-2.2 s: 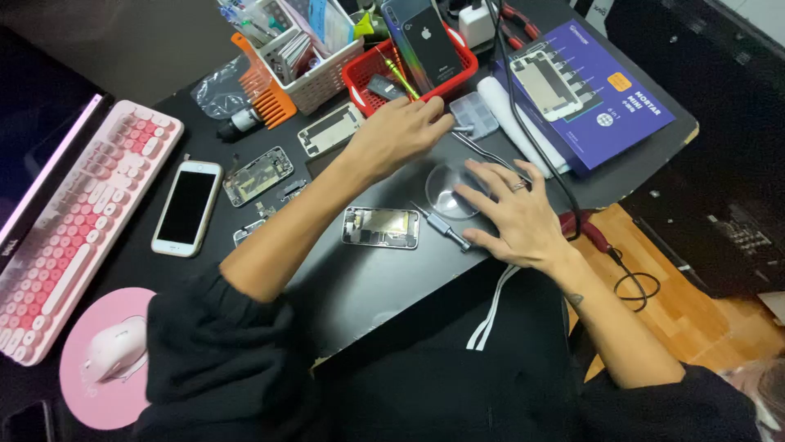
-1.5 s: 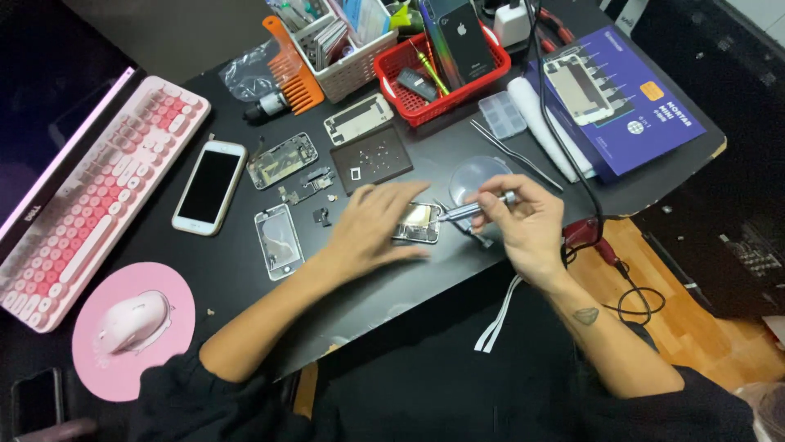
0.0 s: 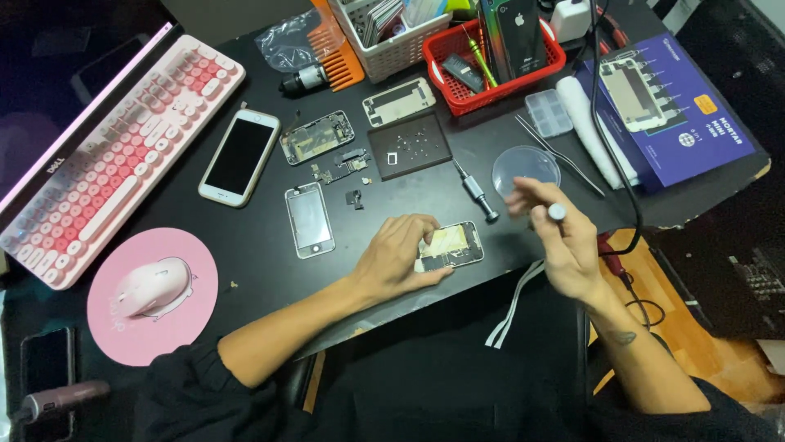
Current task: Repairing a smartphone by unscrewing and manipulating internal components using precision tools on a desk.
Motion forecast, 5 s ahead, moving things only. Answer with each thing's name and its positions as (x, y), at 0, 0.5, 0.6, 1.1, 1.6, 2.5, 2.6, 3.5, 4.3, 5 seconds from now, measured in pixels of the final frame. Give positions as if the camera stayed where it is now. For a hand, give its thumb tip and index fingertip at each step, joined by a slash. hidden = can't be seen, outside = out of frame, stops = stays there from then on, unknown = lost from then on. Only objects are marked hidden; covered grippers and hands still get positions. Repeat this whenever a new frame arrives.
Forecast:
shiny silver precision screwdriver: (553, 214) (526, 202) (524, 198) (503, 225) (520, 219) (510, 224) (508, 224) (487, 237) (484, 235) (481, 230)
left hand: (449, 270)/(426, 245) (454, 272)/(440, 242) (453, 274)/(441, 242) (453, 273)/(437, 244) (455, 275)/(434, 229) (455, 276)/(432, 235) stops
right hand: (536, 206)/(510, 184) (543, 179)/(519, 177) (527, 193)/(522, 168) (479, 237)/(505, 200) (504, 226)/(549, 189) (488, 229)/(529, 196) (492, 229)/(530, 198) (476, 242)/(484, 225) (477, 242)/(478, 220) (472, 240)/(482, 210)

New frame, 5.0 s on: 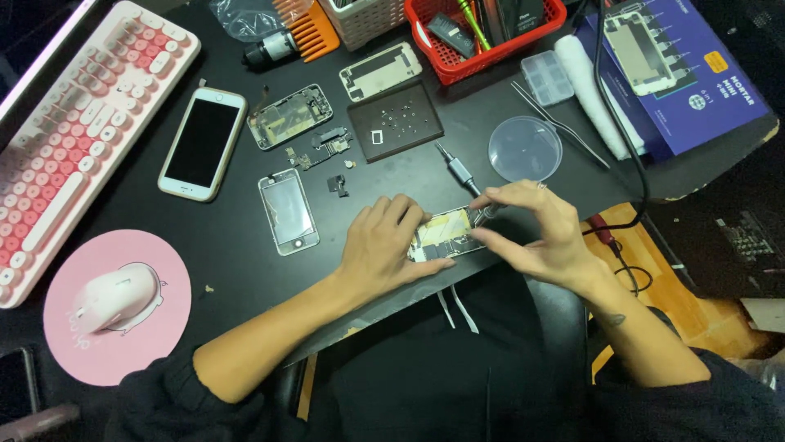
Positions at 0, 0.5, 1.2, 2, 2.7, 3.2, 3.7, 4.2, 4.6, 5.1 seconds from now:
shiny silver precision screwdriver: (482, 215) (481, 216) (487, 221) (475, 220) (477, 224) (477, 225) (482, 221) (508, 207) (552, 154) (541, 165)
right hand: (472, 227)/(483, 193) (468, 228)/(486, 194) (482, 219)/(489, 213) (483, 227)/(488, 223) (484, 238)/(475, 220) (485, 251)/(456, 204) (484, 231)/(490, 224) (485, 224)/(501, 218) (558, 169)/(533, 136) (553, 175)/(525, 147)

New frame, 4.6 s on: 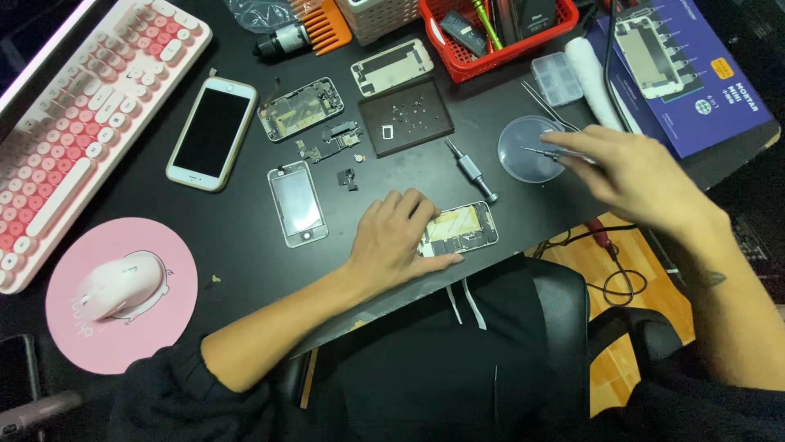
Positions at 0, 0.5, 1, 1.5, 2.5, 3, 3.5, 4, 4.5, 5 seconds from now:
shiny silver precision screwdriver: (562, 153) (549, 164) (548, 164) (558, 157) (518, 222) stops
left hand: (463, 260)/(428, 221) (463, 260)/(428, 220) (462, 259)/(428, 221) (458, 262)/(440, 209) (423, 269)/(418, 201) (425, 267)/(423, 197) (425, 268)/(422, 201) stops
right hand: (568, 168)/(544, 135) (562, 175)/(534, 146) (554, 175)/(527, 147) (554, 171)/(551, 151) (508, 230)/(505, 214) (508, 232)/(510, 218) (506, 233)/(506, 220) stops

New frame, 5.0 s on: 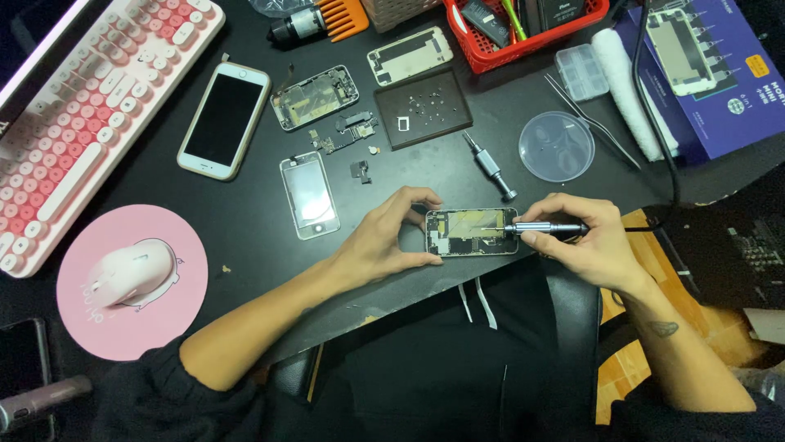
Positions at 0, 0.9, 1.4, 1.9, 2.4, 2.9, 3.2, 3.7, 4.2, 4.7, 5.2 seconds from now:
opened smartphone with yellow adhesive inside: (472, 232) (471, 234) (471, 240) (472, 239) (471, 239) (469, 237) (469, 237) (474, 239) (474, 233) (454, 247) (458, 244)
shiny silver precision screwdriver: (536, 227) (530, 203) (531, 231) (539, 210) (505, 110) (499, 99) (505, 108) stops
gray precision screwdriver: (489, 165) (489, 165) (489, 165) (489, 165) (489, 165) (489, 165) (489, 165) (492, 164) (540, 214) (516, 221) (518, 229)
left hand: (441, 263)/(438, 202) (440, 257)/(438, 189) (437, 251)/(445, 198) (439, 255)/(434, 221) (436, 249)/(437, 222) (435, 248)/(444, 186) (435, 249)/(440, 182) (441, 253)/(448, 194) (435, 233)/(434, 182) (460, 302)/(449, 190) (462, 298)/(445, 195)
right hand: (520, 232)/(522, 221) (531, 217)/(518, 196) (505, 236)/(505, 229) (530, 219)/(524, 203) (498, 118)/(510, 103) (491, 100)/(515, 109) (489, 126)/(511, 134) (487, 169)/(504, 173) (538, 213)/(529, 226) (520, 220)/(502, 228) (521, 235)/(511, 231)

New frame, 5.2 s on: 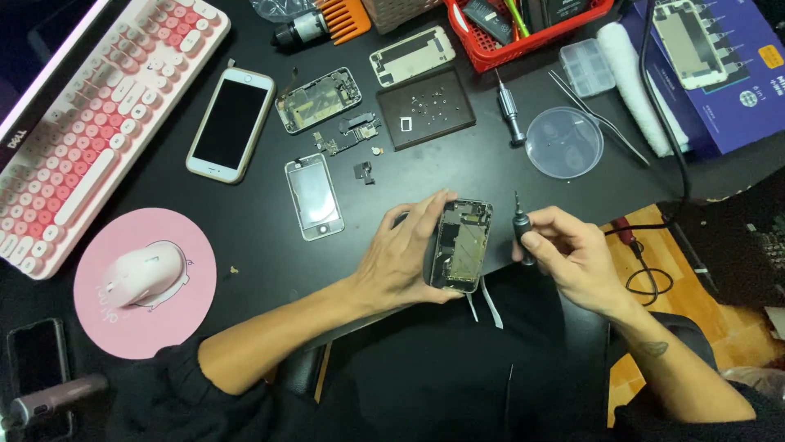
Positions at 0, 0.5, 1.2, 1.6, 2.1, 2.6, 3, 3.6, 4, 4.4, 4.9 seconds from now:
opened smartphone with yellow adhesive inside: (460, 244) (459, 243) (459, 243) (460, 244) (460, 243) (461, 244) (460, 243) (467, 218) (451, 229) stops
gray precision screwdriver: (522, 228) (511, 235) (506, 249) (502, 250) (503, 250) (504, 248) (506, 247) (546, 201) (540, 214) (537, 215) (537, 228)
left hand: (465, 298)/(446, 196) (466, 297)/(437, 175) (467, 312)/(451, 181) (453, 300)/(449, 187) (454, 302)/(450, 187) (455, 303)/(450, 188) (454, 303)/(452, 188) (472, 250)/(465, 168) (470, 264)/(460, 175) (469, 265)/(466, 181) (465, 265)/(476, 238)
right hand: (524, 235)/(515, 231) (514, 241)/(504, 243) (501, 253)/(503, 243) (499, 253)/(500, 245) (499, 254)/(500, 246) (498, 252)/(501, 243) (500, 252)/(500, 243) (540, 209)/(542, 195) (535, 224)/(534, 207) (523, 220)/(524, 211) (524, 234)/(528, 224)

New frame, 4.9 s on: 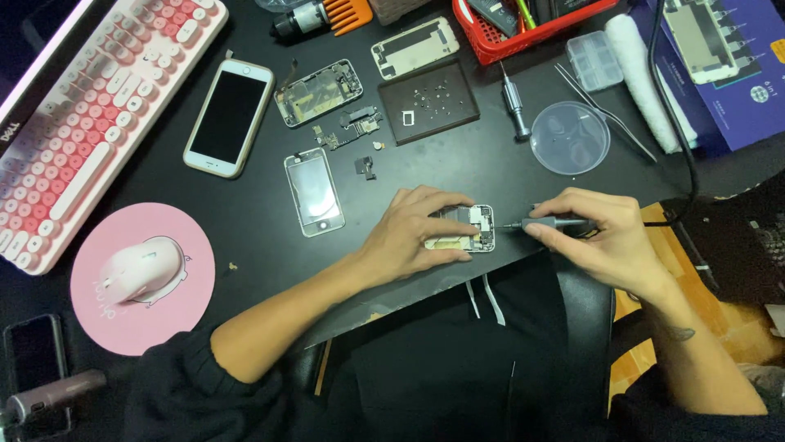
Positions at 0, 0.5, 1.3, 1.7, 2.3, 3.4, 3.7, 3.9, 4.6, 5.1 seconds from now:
gray precision screwdriver: (542, 223) (538, 219) (536, 219) (503, 207) (493, 212) (503, 212) (504, 206) (504, 214) (508, 211) (520, 210)
right hand: (529, 230)/(533, 220) (525, 222)/(531, 214) (514, 228)/(520, 215) (491, 218)/(516, 211) (494, 222)/(506, 220) (512, 230)/(470, 186) (488, 209)/(497, 191) (506, 228)/(471, 181) (502, 229)/(489, 195) (505, 225)/(515, 212)

